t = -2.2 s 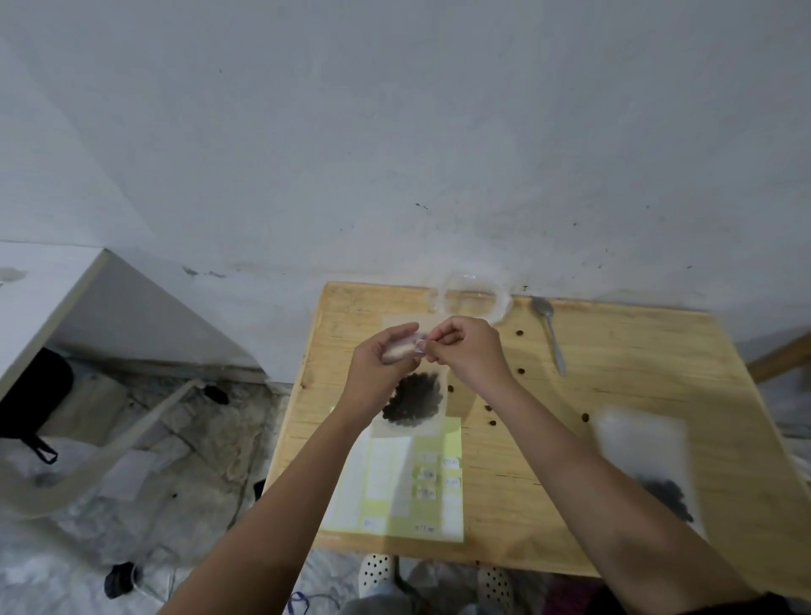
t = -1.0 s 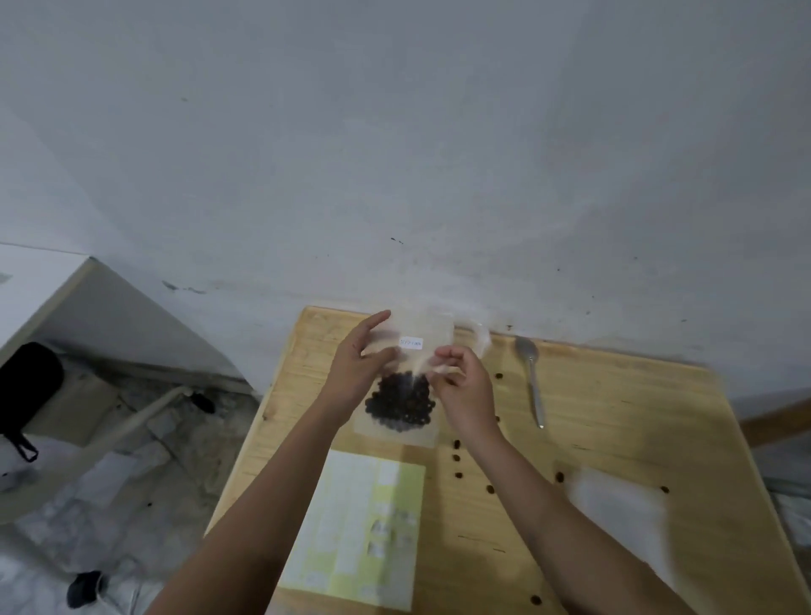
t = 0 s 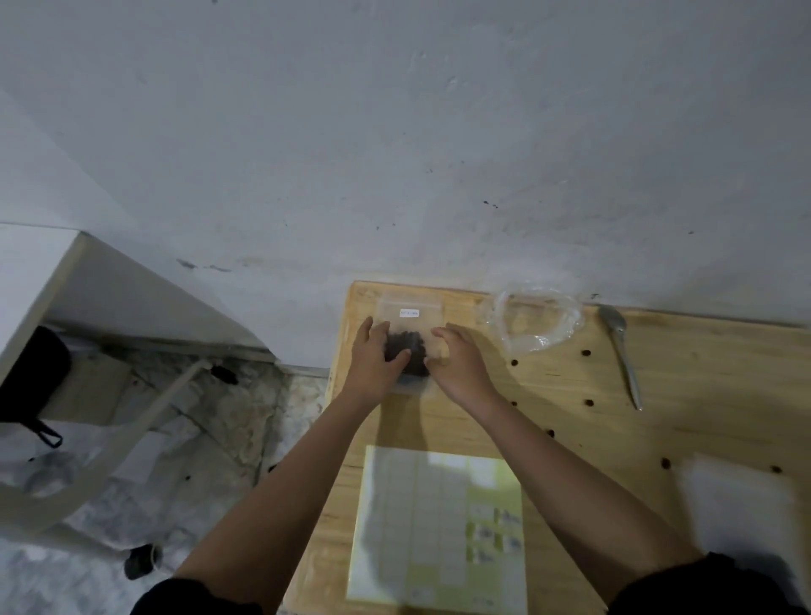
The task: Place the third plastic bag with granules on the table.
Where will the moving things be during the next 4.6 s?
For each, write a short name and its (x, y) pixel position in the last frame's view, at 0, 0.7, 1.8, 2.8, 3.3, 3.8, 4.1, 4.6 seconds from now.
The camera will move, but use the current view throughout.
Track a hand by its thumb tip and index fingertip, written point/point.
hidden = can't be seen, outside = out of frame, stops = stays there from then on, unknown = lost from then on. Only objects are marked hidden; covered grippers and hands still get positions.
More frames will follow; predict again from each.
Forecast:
translucent zip bag of dark granules: (741, 530) (738, 545) (540, 468) (458, 437) (461, 433) (462, 404) (435, 350) (412, 344)
small white label sticker: hidden hidden hidden (471, 391) (466, 386) (474, 368) (429, 307) (411, 316)
left hand: (405, 350)/(387, 324) (738, 527)/(711, 485) (551, 449)/(554, 423) (457, 433)/(464, 390) (458, 430)/(465, 380) (465, 371)/(468, 357) (415, 306)/(418, 291) (399, 335)/(383, 308)
right hand: (429, 354)/(432, 327) (799, 544)/outside (600, 465)/(597, 450) (478, 399)/(480, 395) (461, 393)/(475, 386) (476, 366)/(515, 333) (456, 361)/(468, 338) (430, 366)/(427, 347)

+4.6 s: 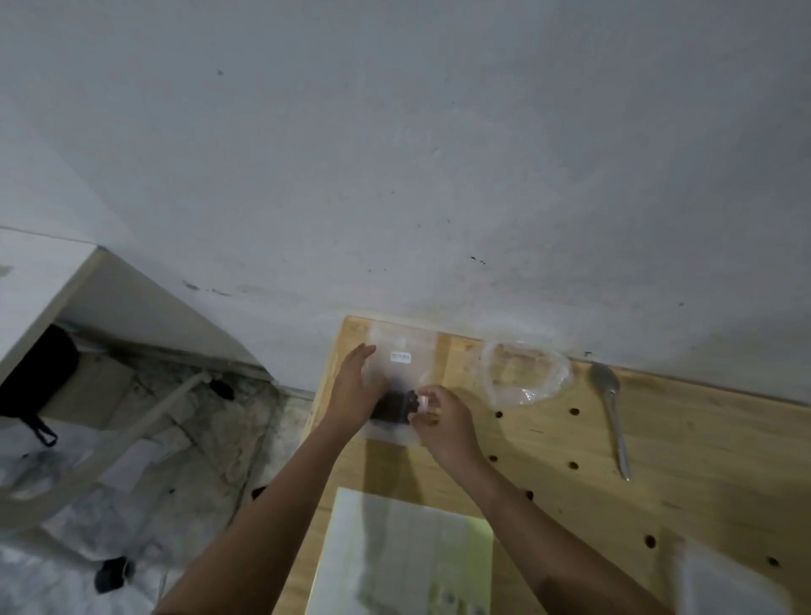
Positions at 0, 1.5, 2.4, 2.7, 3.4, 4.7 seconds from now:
translucent zip bag of dark granules: (732, 587) (681, 610) (540, 496) (399, 490) (400, 485) (401, 452)
small white label sticker: hidden hidden hidden hidden (490, 511) (420, 415)
left hand: (385, 375)/(373, 345) outside/(721, 596) (573, 502)/(576, 478) (398, 484)/(395, 463) (399, 485)/(397, 458) (408, 429)/(420, 413)
right hand: (412, 411)/(413, 390) outside (619, 532)/(623, 528) (486, 583)/(489, 576) (491, 517)/(495, 528) (404, 422)/(460, 398)

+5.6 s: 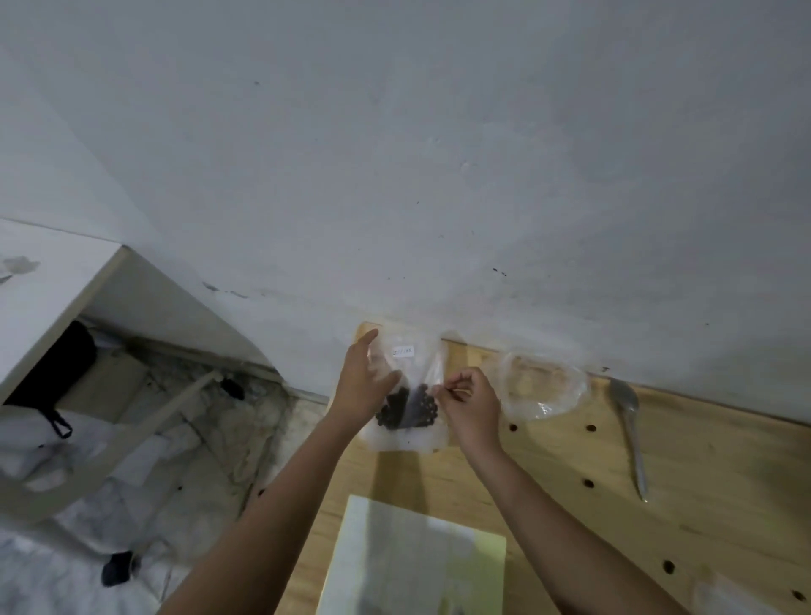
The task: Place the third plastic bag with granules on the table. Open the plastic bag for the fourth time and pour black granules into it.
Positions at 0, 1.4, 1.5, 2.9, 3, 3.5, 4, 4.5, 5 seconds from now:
translucent zip bag of dark granules: (735, 600) outside outside (435, 526) (388, 527) (373, 530) (435, 474) (434, 458) (433, 429)
small white label sticker: hidden hidden hidden hidden hidden (455, 613) (453, 467) (439, 418) (442, 410)
left hand: (399, 371)/(376, 330) outside outside (444, 558)/(444, 536) (388, 554)/(383, 525) (365, 550)/(348, 498) (430, 497)/(426, 432) (422, 470)/(437, 403) (442, 411)/(444, 382)
right hand: (435, 387)/(448, 384) outside outside (513, 576)/(510, 566) (483, 586)/(478, 575) (465, 604)/(465, 611) (456, 454)/(455, 450) (440, 412)/(448, 406) (441, 399)/(497, 371)

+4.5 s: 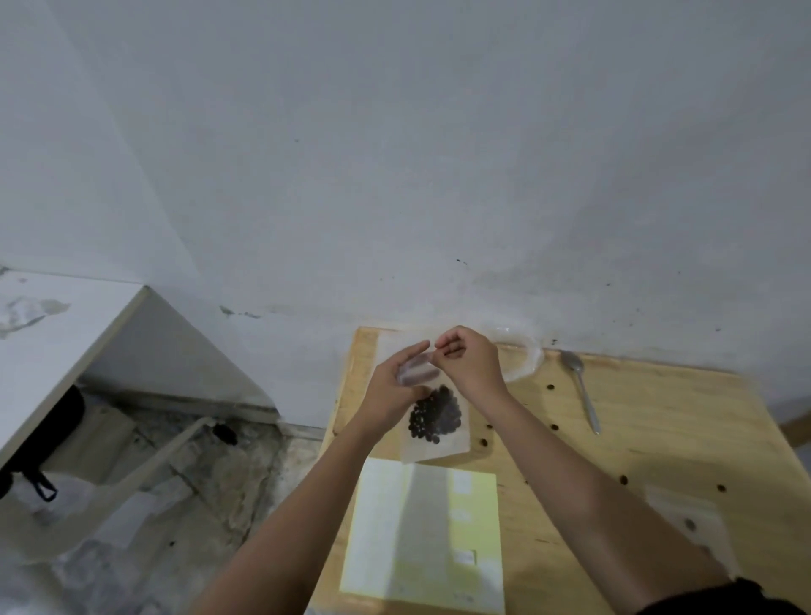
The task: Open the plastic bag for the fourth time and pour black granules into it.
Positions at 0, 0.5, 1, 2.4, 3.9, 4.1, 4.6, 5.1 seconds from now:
translucent zip bag of dark granules: (431, 399) (426, 372) (422, 357) (403, 368) stops
translucent zip bag of dark granules: (693, 535) (693, 535) (693, 535) (693, 535) (710, 571) (700, 540) (456, 452) (400, 462)
small white label sticker: (431, 354) (433, 345) (427, 331) (416, 336) hidden hidden hidden hidden
left hand: (424, 395)/(428, 348) (433, 346)/(432, 330) (414, 329)/(418, 316) (491, 348)/(486, 331) (693, 545)/(678, 517) (698, 515)/(696, 492) (442, 440)/(436, 418) (377, 450)/(375, 423)
right hand: (431, 355)/(437, 348) (431, 340)/(467, 321) (442, 327)/(455, 311) (514, 367)/(516, 346) (748, 596)/(754, 583) (740, 544)/(747, 537) (519, 508)/(518, 506) (464, 540)/(468, 547)

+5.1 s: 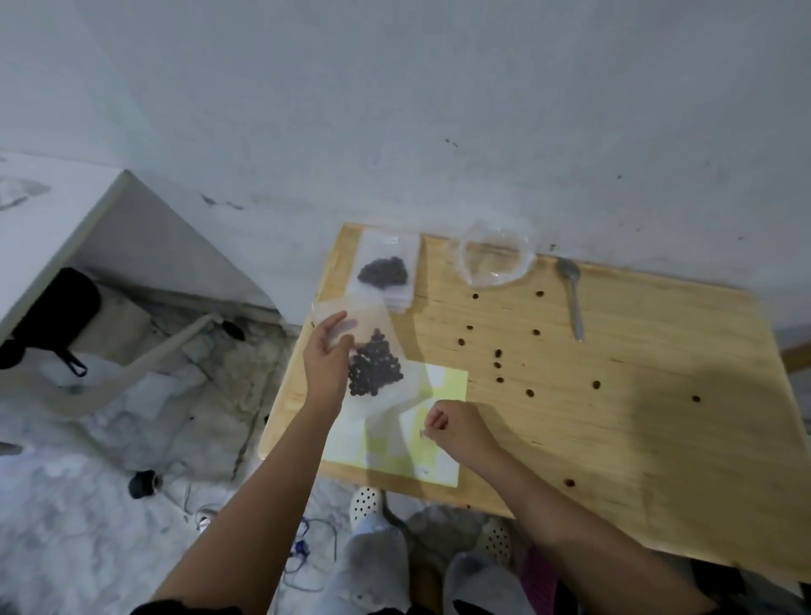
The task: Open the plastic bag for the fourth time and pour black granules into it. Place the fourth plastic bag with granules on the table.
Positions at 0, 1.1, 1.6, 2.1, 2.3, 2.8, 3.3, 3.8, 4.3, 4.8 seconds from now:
translucent zip bag of dark granules: (369, 354) (413, 299) (398, 276) (385, 267) stops
small white label sticker: (424, 432) (422, 264) (410, 245) (388, 235) stops
handful of dark coffee beans: hidden hidden hidden hidden hidden hidden hidden hidden (477, 330) (462, 342)
left hand: (345, 341)/(344, 316) (415, 287)/(421, 250) (397, 242)/(404, 228) (368, 228)/(356, 208) (368, 245)/(358, 231) (371, 256)/(363, 241) (427, 284)/(430, 275) (436, 368)/(434, 345) (440, 365)/(436, 339) (439, 367)/(435, 338)
right hand: (427, 427)/(429, 433) (415, 260)/(463, 234) (427, 243)/(455, 212) (412, 247)/(416, 239) (414, 252)/(418, 245) (401, 266)/(407, 248) (469, 295)/(465, 291) (467, 333)/(465, 329) (480, 329)/(469, 334) (455, 337)/(458, 342)

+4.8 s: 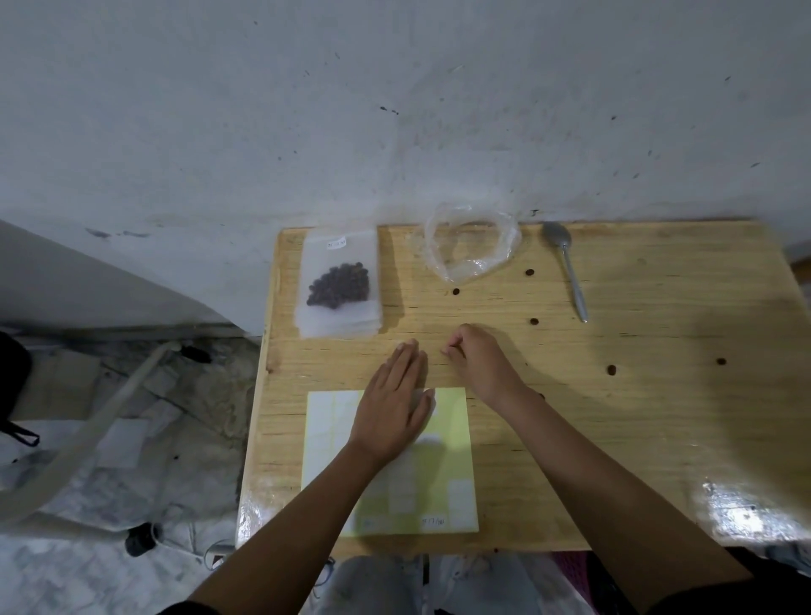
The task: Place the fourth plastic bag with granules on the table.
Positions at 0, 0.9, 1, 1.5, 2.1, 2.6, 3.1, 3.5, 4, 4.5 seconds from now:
handful of dark coffee beans: (451, 349) (509, 356) (509, 356) (533, 385) (569, 404) (563, 402) (602, 467) (648, 527) (631, 509) (639, 424)
left hand: (431, 388)/(419, 350) (476, 374)/(448, 331) (478, 373)/(448, 331) (478, 373)/(450, 330) (480, 380)/(454, 339) (476, 398)/(457, 353) (494, 422)/(478, 370) (495, 422)/(475, 368) (493, 421)/(474, 369) (522, 407)/(481, 337)
right hand: (442, 345)/(447, 349) (490, 360)/(497, 353) (491, 355)/(498, 354) (512, 388)/(516, 384) (566, 386)/(570, 393) (536, 398)/(541, 388) (598, 432)/(602, 451) (644, 489)/(640, 504) (598, 492)/(602, 495) (636, 402)/(639, 406)

